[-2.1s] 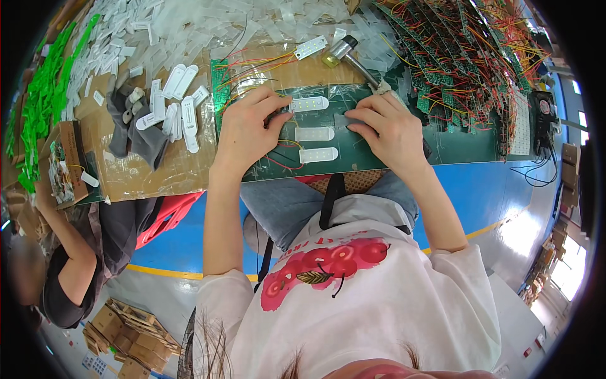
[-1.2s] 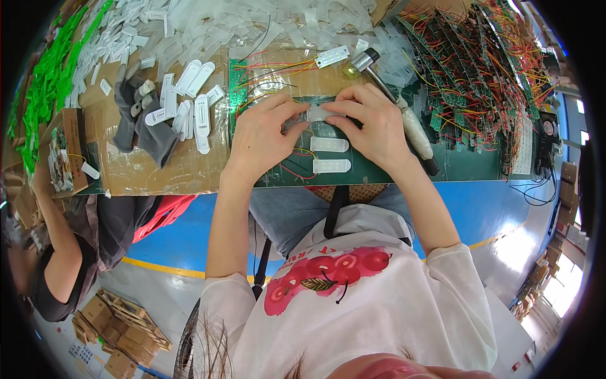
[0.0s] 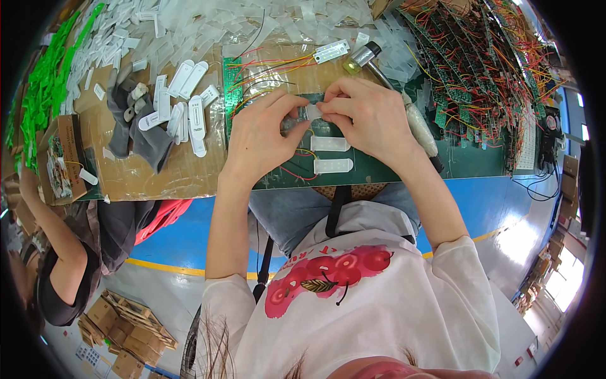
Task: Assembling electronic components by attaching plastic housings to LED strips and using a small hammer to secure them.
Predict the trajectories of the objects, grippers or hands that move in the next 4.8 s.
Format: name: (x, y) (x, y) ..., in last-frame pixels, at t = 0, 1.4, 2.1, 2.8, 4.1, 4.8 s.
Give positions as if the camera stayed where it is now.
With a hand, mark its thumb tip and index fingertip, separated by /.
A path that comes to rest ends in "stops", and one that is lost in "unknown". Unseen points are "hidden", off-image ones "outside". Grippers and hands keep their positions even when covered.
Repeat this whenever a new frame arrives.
small hammer with wrapped handle: (403, 99) (389, 141) (383, 132) hidden (466, 161) (466, 161)
white plastic housing: (322, 111) (325, 106) (326, 108) (319, 132) stops
translucent plastic cover: (322, 111) (325, 106) (326, 108) (319, 132) stops
white plastic housing: hidden hidden hidden hidden (374, 109) (353, 111)
small wired LED board: (331, 51) (331, 51) (331, 51) (330, 53) (329, 105) (312, 87)
left hand: (305, 125)/(303, 107) (305, 121)/(302, 104) (306, 127)/(303, 103) (274, 93)/(274, 86) (291, 91)/(290, 83) (294, 93)/(290, 84)
right hand: (329, 117)/(326, 113) (395, 142)/(371, 114) (389, 134)/(372, 106) (336, 62)/(336, 49) (374, 127)/(383, 105) (354, 121)/(360, 106)

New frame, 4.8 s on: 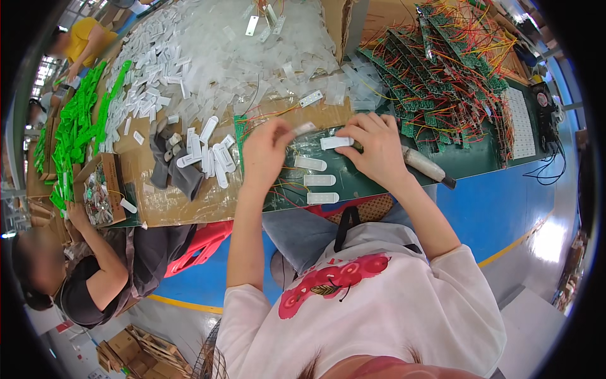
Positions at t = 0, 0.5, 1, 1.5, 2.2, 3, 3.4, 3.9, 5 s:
white plastic housing: (336, 142) (309, 143) stops
small wired LED board: (303, 129) (307, 136) (306, 145) stops
translucent plastic cover: hidden hidden hidden hidden hidden hidden hidden (331, 98) (310, 141)
left hand: (290, 136)/(287, 129) (295, 145)/(294, 138) (287, 145)/(289, 139) (295, 140)/(296, 137) (290, 152)/(293, 143) (291, 154)/(293, 141) (294, 154)/(293, 142) stops
right hand: (339, 150)/(341, 137) (311, 143)/(315, 130) (309, 142)/(314, 138) (310, 143)/(314, 138) (309, 141)/(316, 138) (307, 140)/(314, 138) (307, 140)/(314, 137) (333, 100)/(327, 91) (311, 141)/(313, 138)

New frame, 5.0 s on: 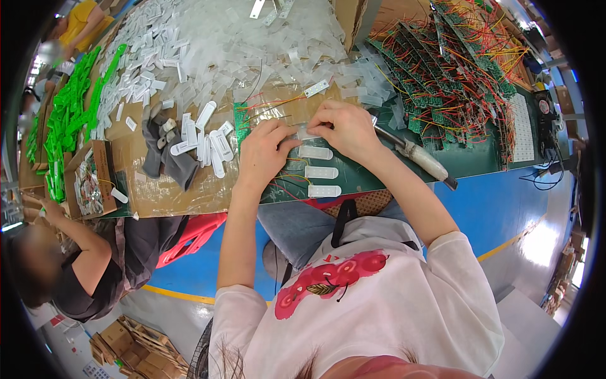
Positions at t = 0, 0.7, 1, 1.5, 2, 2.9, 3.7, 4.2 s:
right hand: (313, 131)/(315, 128) (313, 131)/(313, 126) (310, 129)/(312, 124) (310, 131)/(313, 126) (312, 134)/(314, 128) (315, 142)/(313, 132) (316, 144)/(315, 135) (369, 142)/(376, 116)

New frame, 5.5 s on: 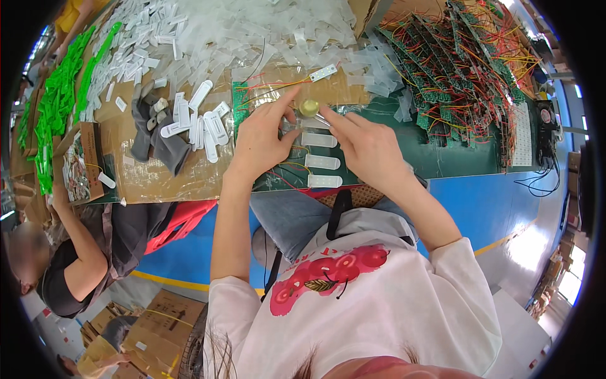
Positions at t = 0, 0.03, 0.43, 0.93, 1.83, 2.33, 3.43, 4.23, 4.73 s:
small hammer with wrapped handle: (360, 145) (359, 147) (371, 126) (393, 129) (402, 131) stops
small wired LED board: (323, 73) (323, 73) (323, 73) (323, 73) (323, 73) (322, 77) hidden (298, 76) (298, 76)
white plastic housing: hidden hidden hidden hidden hidden hidden (261, 47) (322, 84) (305, 91)
white plastic housing: hidden hidden hidden hidden hidden hidden hidden (319, 81) (301, 88)
left hand: (296, 135)/(299, 94) (296, 135)/(298, 91) (296, 132)/(301, 110) (299, 133)/(295, 123) (290, 127)/(292, 122) (297, 91)/(297, 84) (321, 74)/(316, 64) (287, 89)/(280, 75) (297, 104)/(292, 90)
right hand: (335, 134)/(321, 111) (335, 133)/(321, 110) (354, 118)/(351, 103) (373, 127)/(379, 108) (316, 131)/(316, 127) (324, 81)/(323, 71) (251, 62)/(265, 54) (317, 103)/(321, 82) (305, 108)/(305, 86)

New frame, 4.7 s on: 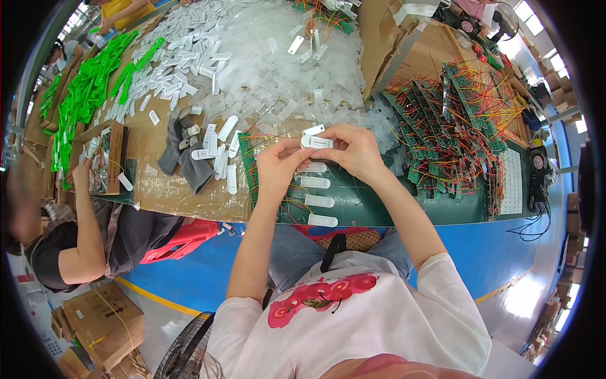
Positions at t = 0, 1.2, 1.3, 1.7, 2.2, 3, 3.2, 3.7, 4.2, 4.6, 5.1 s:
small wired LED board: (313, 130) (314, 130) (315, 131) (318, 150) (319, 144) (317, 153) (317, 153) (318, 155) (316, 154) (314, 151) (313, 148)
white plastic housing: (318, 143) (323, 152) (324, 151) (321, 152) (320, 153) (318, 155) (318, 155) (318, 156) (316, 154) (314, 151) (313, 149)
white plastic housing: (315, 140) (304, 77) stops
left hand: (310, 154)/(307, 141) (303, 136)/(299, 129) (302, 135)/(296, 130) (307, 150)/(305, 147) (308, 148)/(311, 140) (302, 152)/(303, 149) (302, 154)/(302, 150) (296, 151)/(296, 147) (299, 150)/(301, 145) (299, 155)/(302, 147) (295, 153)/(296, 144)
right hand: (316, 158)/(319, 139) (326, 160)/(327, 146) (326, 157)/(327, 141) (324, 150)/(328, 143) (325, 148)/(330, 145) (318, 148)/(325, 146) stops

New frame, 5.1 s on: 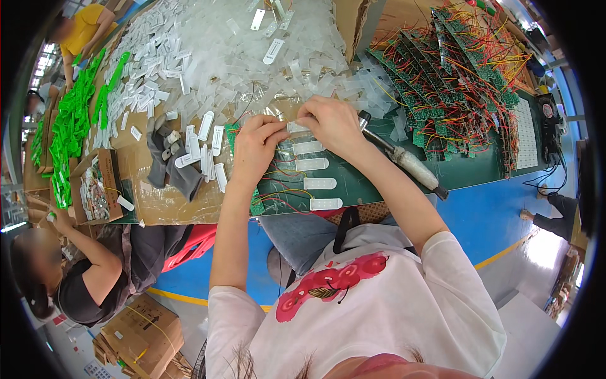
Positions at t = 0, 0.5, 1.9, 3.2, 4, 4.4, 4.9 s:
translucent plastic cover: hidden hidden hidden hidden (310, 104) (314, 106) (305, 126)
right hand: (300, 121)/(306, 117) (300, 121)/(305, 117) (301, 123)/(305, 120) (323, 97)/(328, 90) (312, 112)/(314, 102) (319, 113)/(317, 108) (313, 124)/(310, 119)

